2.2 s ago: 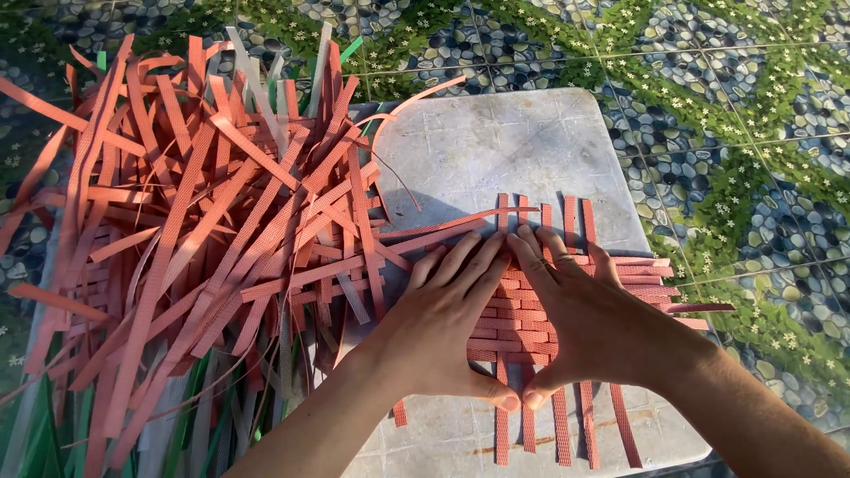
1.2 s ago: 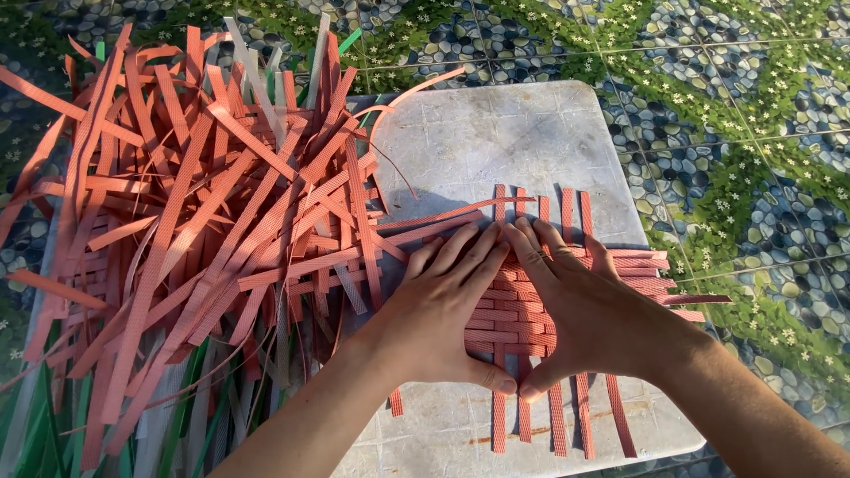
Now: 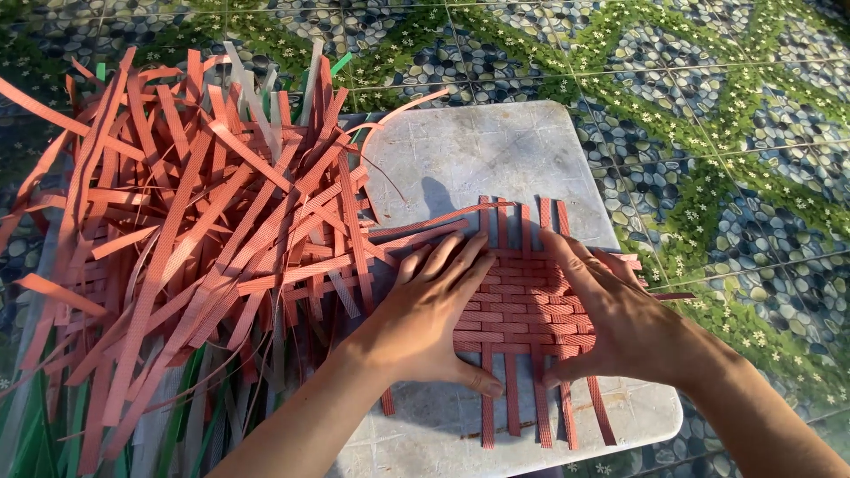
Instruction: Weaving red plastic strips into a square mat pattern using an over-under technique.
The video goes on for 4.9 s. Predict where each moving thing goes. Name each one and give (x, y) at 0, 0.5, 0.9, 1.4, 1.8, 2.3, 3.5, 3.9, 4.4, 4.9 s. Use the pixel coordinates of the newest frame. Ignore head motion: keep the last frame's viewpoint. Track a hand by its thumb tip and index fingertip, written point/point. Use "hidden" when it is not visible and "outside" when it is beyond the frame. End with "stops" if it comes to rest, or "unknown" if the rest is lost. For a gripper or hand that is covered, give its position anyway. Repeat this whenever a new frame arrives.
right hand: (546, 386)/(554, 238) (539, 392)/(535, 240) (538, 389)/(519, 237) (535, 376)/(506, 231) (533, 376)/(516, 222) (562, 402)/(561, 250) (567, 403)/(565, 238) (588, 412)/(580, 248) (584, 399)/(582, 245) (579, 395)/(571, 245)

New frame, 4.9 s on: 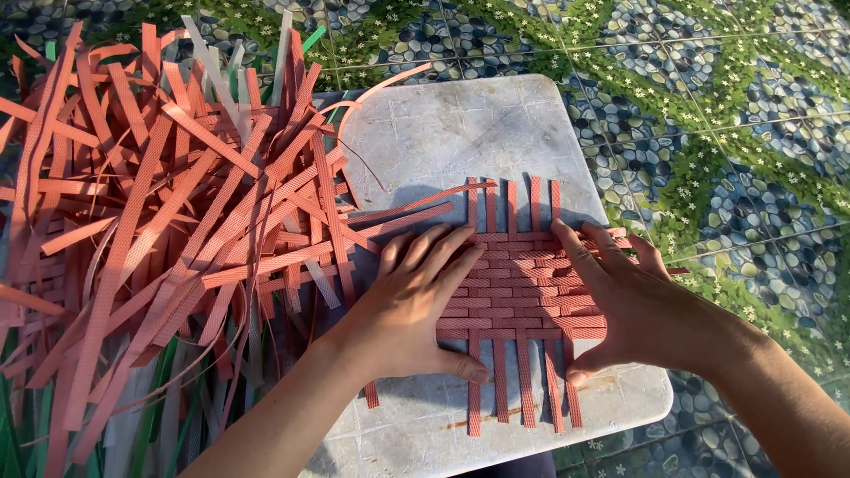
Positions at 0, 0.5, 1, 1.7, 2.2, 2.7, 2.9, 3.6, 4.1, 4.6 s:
woven red plastic strip mat: (503, 287) (504, 288) (507, 290) (504, 291) (517, 294) (515, 294) (516, 296) (519, 302) (513, 302) (511, 296)
left hand: (486, 385)/(479, 249) (487, 385)/(480, 250) (483, 374)/(476, 247) (456, 361)/(471, 225) (517, 402)/(503, 278) (538, 385)/(516, 291) (535, 385)/(514, 293) (535, 393)/(513, 302) (531, 393)/(506, 301) (529, 387)/(505, 297)
right hand: (566, 380)/(557, 227) (564, 380)/(558, 225) (587, 351)/(600, 201) (586, 356)/(592, 215) (652, 330)/(714, 217) (720, 326)/(673, 319) (700, 338)/(682, 326) (585, 410)/(579, 386) (604, 371)/(597, 359) (600, 344)/(597, 343)

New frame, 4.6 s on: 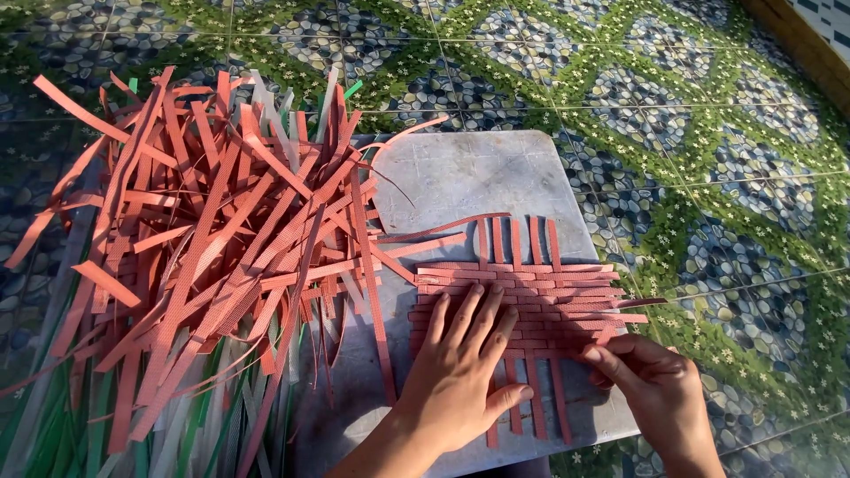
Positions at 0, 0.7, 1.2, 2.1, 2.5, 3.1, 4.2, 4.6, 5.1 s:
woven red plastic strip mat: (517, 312) (521, 312) (523, 313) (533, 317) (577, 364) (571, 381) (555, 374) (555, 372) (550, 370)
left hand: (534, 387)/(513, 310) (535, 392)/(518, 308) (537, 391)/(518, 310) (480, 336)/(415, 287) (475, 360)/(439, 319) (608, 423)/(580, 343) (620, 422)/(612, 344) (621, 415)/(609, 346) (610, 410)/(604, 342)
right hand: (593, 357)/(590, 357) (575, 383)/(580, 371) (608, 379)/(605, 370) (765, 356)/(666, 324) (828, 404)/(702, 312) (780, 420)/(691, 313) (766, 390)/(672, 313) (766, 378)/(668, 299) (716, 367)/(638, 296)

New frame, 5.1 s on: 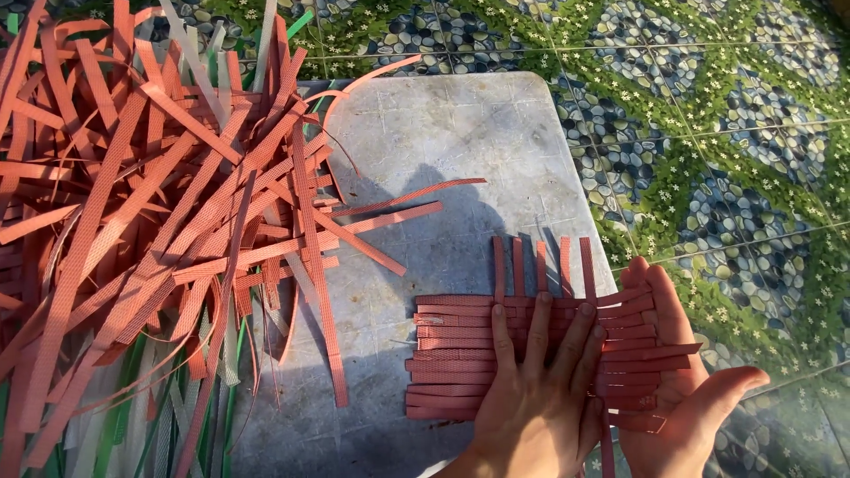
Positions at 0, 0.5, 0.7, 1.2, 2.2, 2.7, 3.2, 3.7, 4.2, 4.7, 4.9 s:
woven red plastic strip mat: (542, 360) (533, 353) (534, 354) (537, 357) (559, 368) (553, 367) (549, 354) (546, 340) (571, 352) (577, 349) (579, 353)
left hand: (610, 403)/(607, 325) (609, 401)/(604, 326) (601, 405)/(608, 335) (612, 403)/(609, 332) (477, 352)/(449, 274) (479, 314)/(465, 261) unknown
right hand: (761, 379)/(652, 272) (663, 368)/(599, 263) (607, 356)/(583, 267) (659, 350)/(585, 274) outside/(721, 302) (795, 378)/(706, 320) (793, 383)/(713, 314) (775, 380)/(692, 321) (805, 390)/(701, 314) (831, 382)/(682, 276) (821, 377)/(660, 262)

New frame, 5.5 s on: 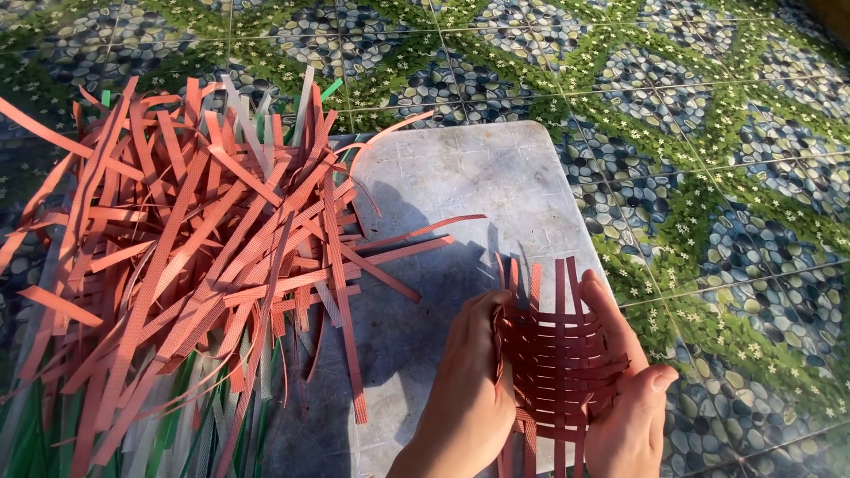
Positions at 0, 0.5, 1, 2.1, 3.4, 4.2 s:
woven red plastic strip mat: (551, 370) (552, 371) (546, 367) (529, 366) (515, 352) (505, 354)
left hand: (511, 347)/(512, 296) (501, 350)/(510, 296) (470, 320)/(484, 312) (505, 386)/(498, 339) (551, 369)/(549, 312) (536, 383)/(565, 321)
right hand: (679, 370)/(582, 292) (683, 370)/(583, 297) (816, 447)/(702, 351) (792, 440)/(688, 352) unknown

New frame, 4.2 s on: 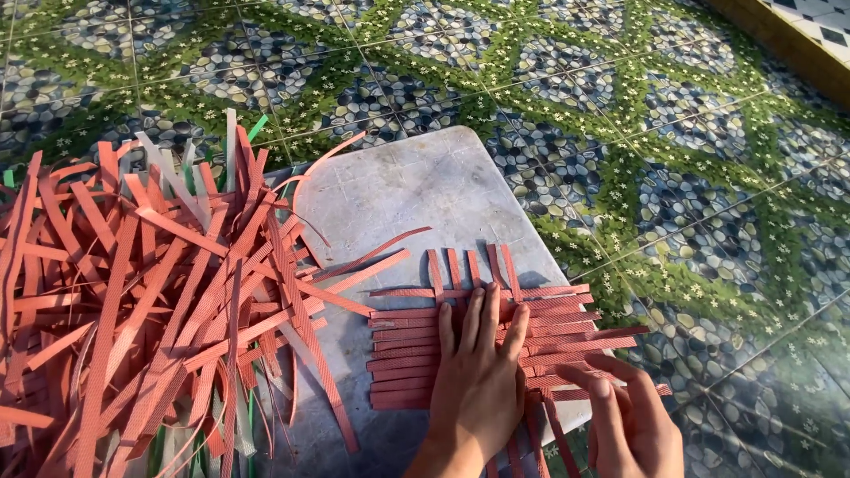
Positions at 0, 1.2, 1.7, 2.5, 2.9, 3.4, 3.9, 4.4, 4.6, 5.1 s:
left hand: (512, 368)/(525, 306) (543, 360)/(526, 299) (545, 374)/(524, 302) (542, 370)/(524, 304) (539, 379)/(523, 303) (505, 347)/(516, 315) (519, 379)/(515, 312) (513, 378)/(515, 313) stops
right hand: (596, 372)/(580, 358) (623, 382)/(615, 392) (622, 353)/(621, 361) (584, 388)/(577, 371) (565, 396)/(554, 366) (551, 405)/(537, 369) (561, 408)/(546, 370) (555, 373)/(573, 387) (551, 373)/(587, 374) (548, 373)/(586, 376)

